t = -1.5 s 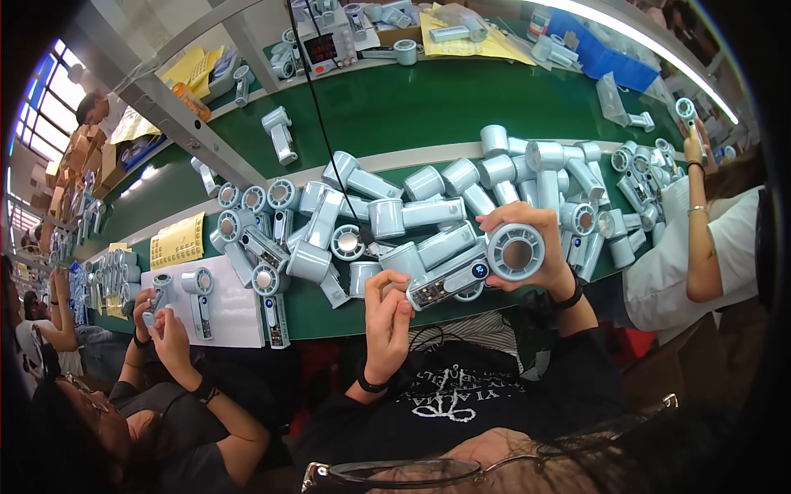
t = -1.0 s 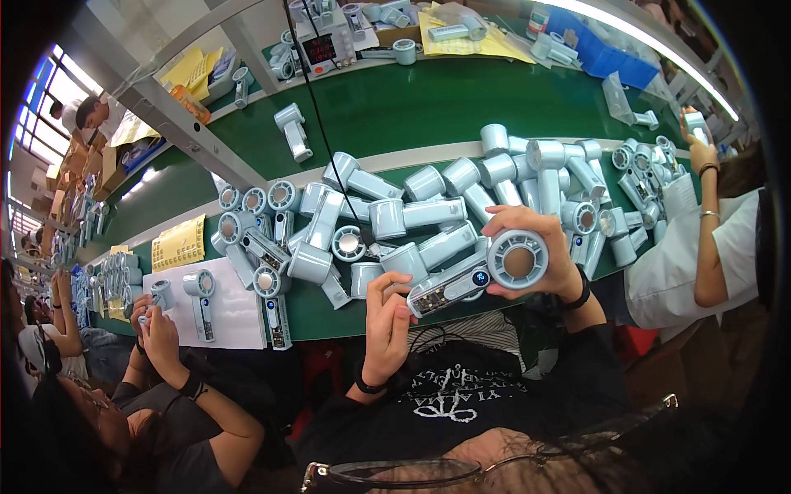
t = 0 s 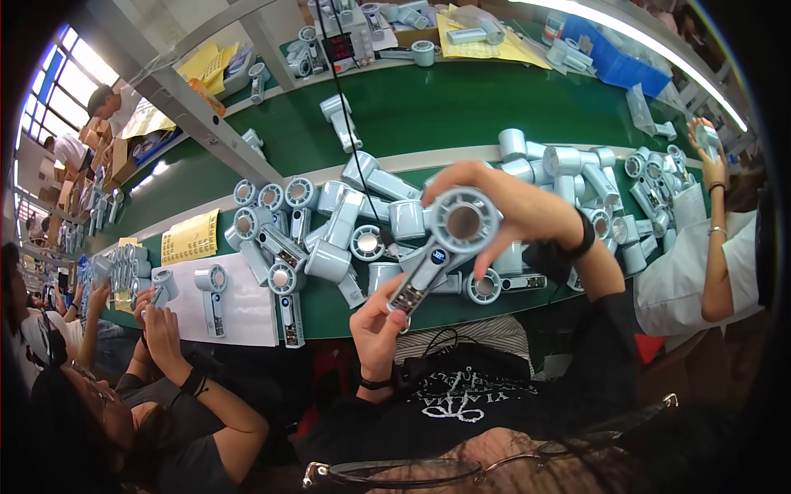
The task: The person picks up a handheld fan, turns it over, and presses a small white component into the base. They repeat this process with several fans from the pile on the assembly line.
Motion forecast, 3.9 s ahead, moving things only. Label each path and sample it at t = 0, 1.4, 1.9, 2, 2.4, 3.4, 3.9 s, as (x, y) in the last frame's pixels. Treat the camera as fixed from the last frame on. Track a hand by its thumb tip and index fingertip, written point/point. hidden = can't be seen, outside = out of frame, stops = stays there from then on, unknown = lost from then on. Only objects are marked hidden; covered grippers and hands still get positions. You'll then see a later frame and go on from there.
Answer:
light blue handheld fan: (440, 251) (404, 238) (481, 260) (509, 281) (521, 294) (699, 306) (622, 151)
thin white cable with plug: (405, 325) (404, 321) (419, 327) (418, 323) (413, 314) (400, 290) (403, 290)
left hand: (403, 308)/(409, 311) (382, 293)/(389, 301) (421, 302)/(421, 314) (434, 310)/(433, 322) (440, 313)/(449, 320) (394, 292)/(397, 302) (399, 292)/(402, 302)
right hand: (469, 245)/(447, 176) (524, 229)/(517, 205) (522, 240)/(545, 188) (525, 287)/(547, 206) (519, 305)/(543, 225) (713, 298)/(711, 256) (617, 127)/(566, 104)

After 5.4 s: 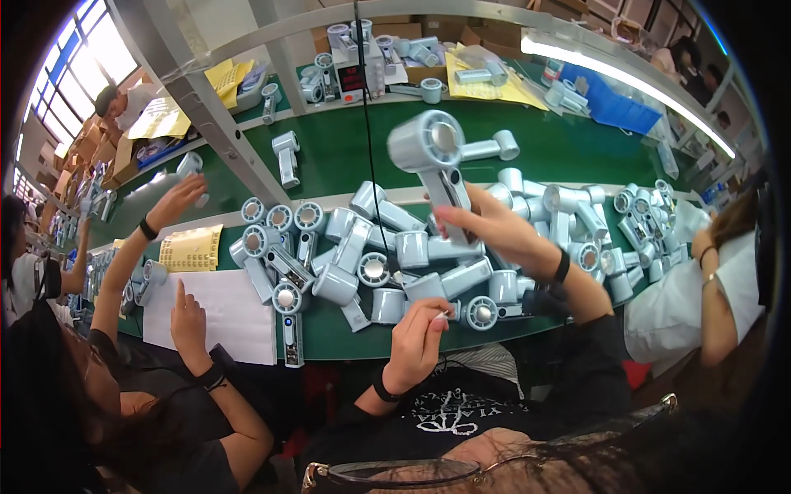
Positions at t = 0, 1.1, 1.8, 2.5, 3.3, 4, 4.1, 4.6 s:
light blue handheld fan: (439, 173) (493, 244) (483, 278) (496, 314) (581, 227) (502, 146) stops
light blue handheld fan: (287, 158) (287, 158) (287, 158) (287, 158) (287, 158) (407, 146) (409, 145) (450, 114)
thin white cable with plug: (442, 316) (451, 303) hidden hidden (400, 324) (399, 321) (399, 320) (418, 315)
left hand: (439, 315)/(442, 318) (454, 302)/(451, 309) (444, 333)/(447, 334) (427, 333)/(433, 337) (379, 320)/(383, 335) (384, 315)/(388, 329) (386, 316)/(389, 330) (416, 314)/(422, 315)
right hand: (437, 212)/(430, 201) (472, 252)/(461, 245) (459, 330)/(474, 267) (502, 337)/(544, 280) (612, 211)/(590, 142) (410, 158)/(429, 148) (408, 159)/(420, 146) (450, 147)/(445, 136)

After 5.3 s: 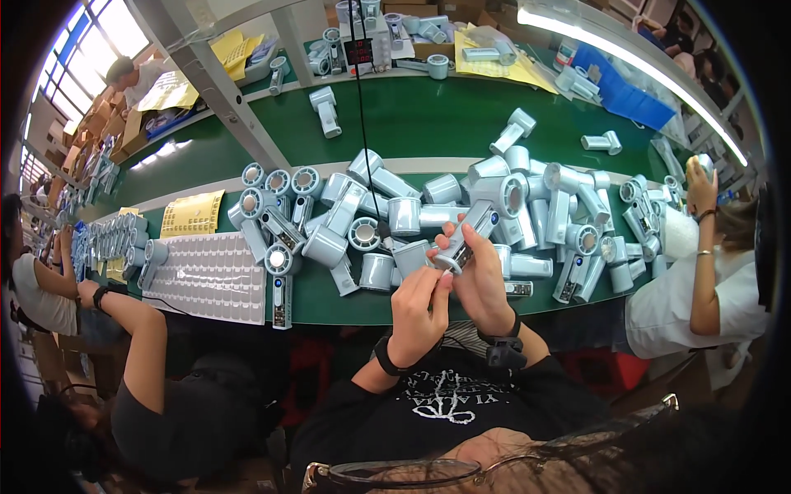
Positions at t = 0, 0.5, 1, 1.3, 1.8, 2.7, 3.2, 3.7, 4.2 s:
light blue handheld fan: (484, 220) (496, 229) (467, 250) (490, 276) (482, 260) (484, 287) (643, 243) (440, 103) (451, 105)
thin white cable with plug: (445, 274) (438, 279) hidden hidden hidden hidden (379, 293) (386, 281) (384, 288)
left hand: (446, 278)/(444, 284) (442, 288)/(439, 290) (422, 305)/(420, 316) (428, 314)/(421, 324) (420, 299)/(420, 312) (413, 306)/(408, 323) (367, 279)/(367, 291) (381, 282)/(384, 289) (376, 283)/(378, 293)
right hand: (467, 226)/(456, 218) (451, 254)/(465, 221) (458, 292)/(468, 233) (492, 296)/(508, 222) (480, 284)/(514, 210) (496, 313)/(550, 260) (685, 285)/(695, 229) (442, 102)/(460, 67) (443, 113)/(461, 101)

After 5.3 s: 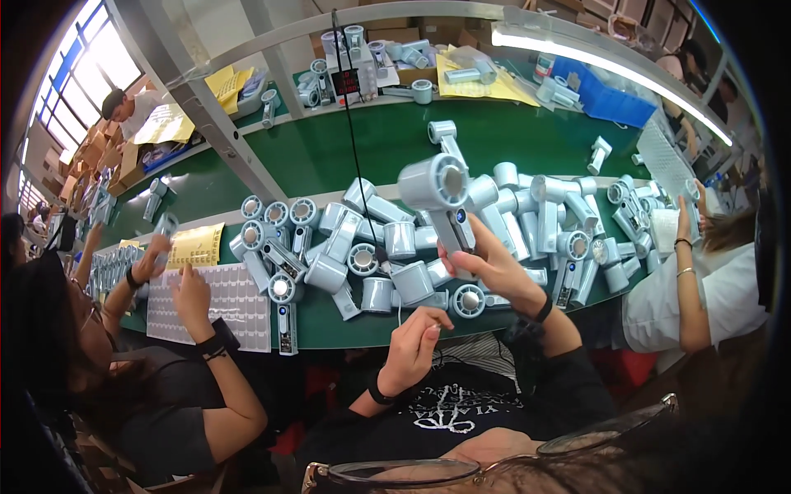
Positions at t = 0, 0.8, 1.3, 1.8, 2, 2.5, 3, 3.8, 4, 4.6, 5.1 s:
light blue handheld fan: (445, 210) (454, 224) (457, 225) (470, 230) (471, 233) (478, 267) (485, 286) (678, 274) (649, 265) (427, 115) (512, 139)
thin white cable with plug: (433, 326) (445, 294) (436, 294) (437, 298) hidden hidden hidden (380, 327) (386, 321) (390, 306) (392, 307)
left hand: (437, 326)/(438, 332) (447, 296)/(447, 296) (438, 296)/(439, 302) (438, 298)/(439, 307) (440, 302)/(442, 309) (430, 317)/(430, 326) (429, 319)/(429, 328) (360, 309)/(366, 315) (369, 305)/(369, 310) (385, 306)/(385, 313) (386, 309)/(388, 314)
right hand: (454, 257)/(443, 231) (465, 250)/(440, 247) (458, 259)/(447, 243) (451, 270)/(466, 239) (444, 279)/(469, 240) (479, 313)/(485, 256) (494, 316)/(515, 251) (699, 290)/(692, 211) (680, 271)/(660, 194) (449, 111)/(478, 102) (476, 137)/(499, 126)

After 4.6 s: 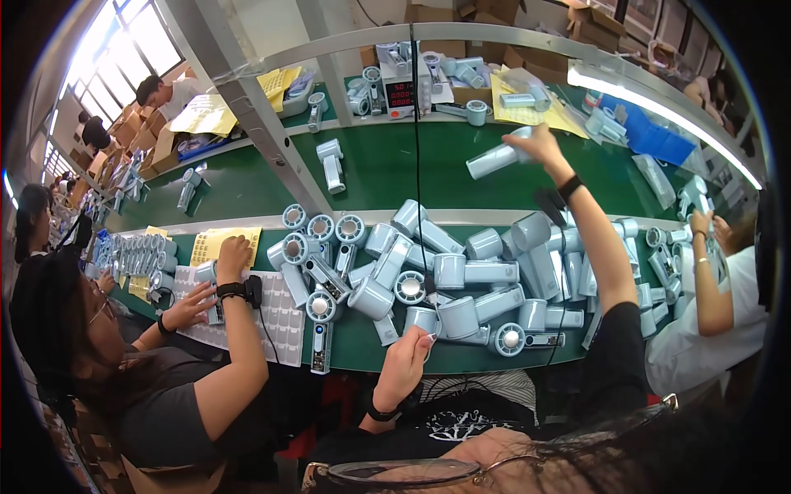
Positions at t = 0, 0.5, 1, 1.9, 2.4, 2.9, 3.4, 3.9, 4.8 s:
light blue handheld fan: (504, 153) (595, 198) stops
light blue handheld fan: (536, 249) (536, 249) (554, 237) (567, 285) (554, 293) (546, 296) (522, 308) (520, 322) (672, 346)
thin white cable with plug: (431, 336) (434, 338) (445, 348) (504, 332) (485, 336) hidden hidden hidden (422, 346)
left hand: (426, 336)/(425, 342) (428, 340)/(428, 344) (442, 351)/(443, 354) (502, 336)/(507, 343) (486, 338)/(490, 339) (485, 353)/(486, 346) (458, 355)/(462, 351) (449, 347)/(456, 352) (410, 337)/(413, 342)
right hand: (505, 137)/(533, 130) (530, 168)/(552, 158) (540, 261)/(562, 235) (546, 290)/(542, 273) (525, 315)/(534, 254) (519, 328)/(513, 254) (532, 347)/(533, 253) (526, 343)/(546, 287) (695, 333)/(687, 251)

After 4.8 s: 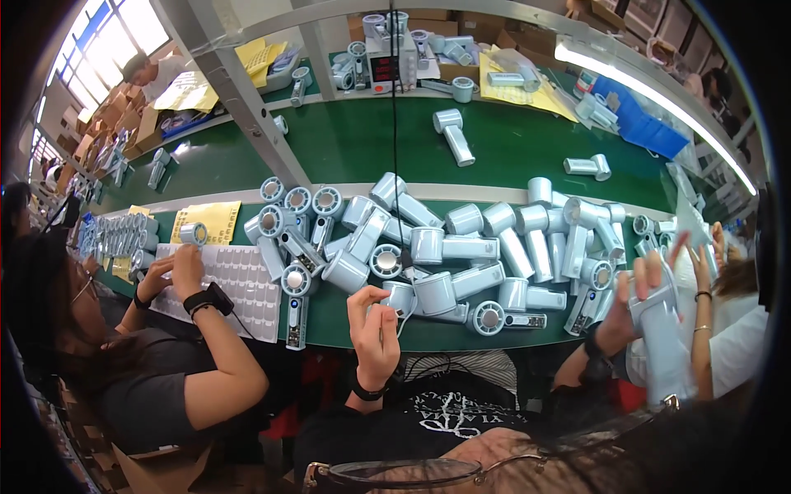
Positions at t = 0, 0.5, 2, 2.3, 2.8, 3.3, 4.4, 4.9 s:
light blue handheld fan: (661, 336) (587, 223) hidden (498, 156) (498, 156) (498, 156) (481, 240) (489, 263)
light blue handheld fan: (454, 136) (454, 136) (416, 163) (247, 249) (249, 267) (255, 272) stops
thin white cable with plug: (400, 321) (408, 300) (403, 314) (378, 344) (369, 338) (394, 344) hidden (453, 349)
left hand: (388, 310)/(391, 316) (395, 302)/(399, 305) (392, 323)/(397, 322) (344, 326)/(345, 315) (323, 324)/(319, 307) (360, 326)/(370, 323) (473, 319)/(478, 317) (429, 293)/(438, 314)
right hand: (685, 326)/(680, 240) (606, 210)/(586, 175) (481, 176)/(446, 164) (280, 262)/(271, 237) (277, 276)/(275, 262) (465, 249)/(468, 228) (480, 293)/(456, 279) (509, 282)/(484, 201)

